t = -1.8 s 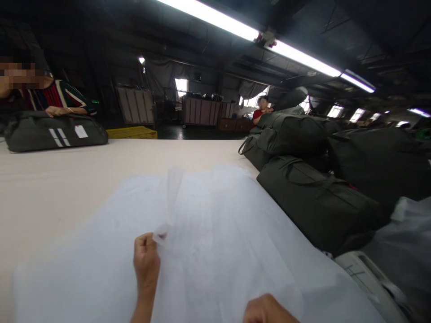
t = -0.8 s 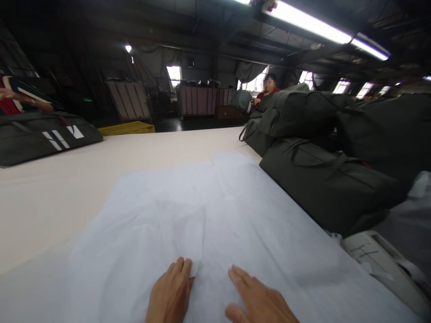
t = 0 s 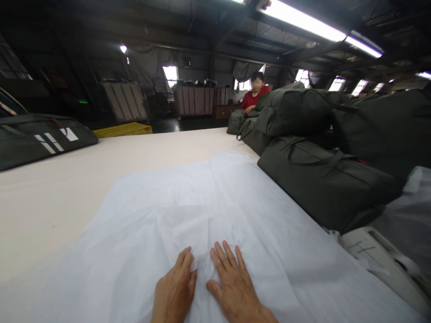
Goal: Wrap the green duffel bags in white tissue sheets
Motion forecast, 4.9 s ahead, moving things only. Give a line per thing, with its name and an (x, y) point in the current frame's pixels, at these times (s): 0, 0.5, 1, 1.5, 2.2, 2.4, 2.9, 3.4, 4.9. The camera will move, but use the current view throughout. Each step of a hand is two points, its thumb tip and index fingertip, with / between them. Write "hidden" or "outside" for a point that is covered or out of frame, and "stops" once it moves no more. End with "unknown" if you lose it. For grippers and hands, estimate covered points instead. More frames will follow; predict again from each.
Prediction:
white tissue sheet: (195, 265) (196, 266) (193, 266) (193, 263) (191, 263) (190, 264) (187, 263) (187, 266) (191, 281)
left hand: (186, 269)/(193, 255) (194, 271)/(203, 248) (204, 270)/(205, 248) (198, 240)/(206, 236) (212, 261)/(215, 234) (214, 259)/(217, 232) (216, 262)/(215, 232) (215, 249)/(212, 230) (209, 246)/(214, 231)
right hand: (212, 282)/(209, 249) (212, 283)/(210, 249) (214, 248)/(208, 245) (223, 239)/(222, 246) (219, 244)/(215, 230) (218, 243)/(214, 231) (200, 222)/(201, 207) (273, 217)/(265, 216) (382, 277)/(392, 289)

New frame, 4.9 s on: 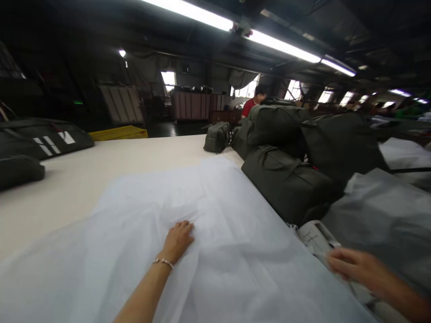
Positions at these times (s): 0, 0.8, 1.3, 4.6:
white tissue sheet: (172, 265) (169, 250) (170, 251) hidden
piece of clear tape: (326, 257) (192, 209) (196, 210) hidden
right hand: (306, 253)/(312, 261) (192, 212)/(192, 206) (191, 193)/(200, 186) unknown

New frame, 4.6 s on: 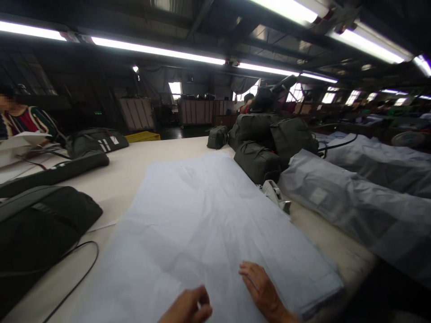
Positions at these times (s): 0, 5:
right hand: (243, 278)/(236, 270) (241, 190)/(239, 188)

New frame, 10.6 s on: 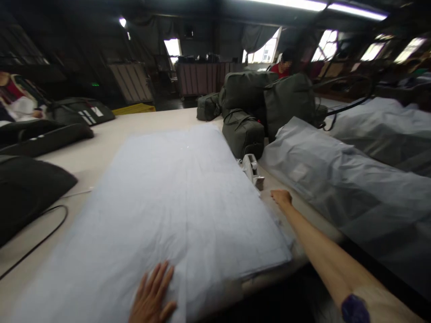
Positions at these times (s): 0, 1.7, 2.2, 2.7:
right hand: (265, 188)/(264, 193) (270, 177)/(269, 180) (258, 168)/(258, 171) (250, 191)/(253, 196)

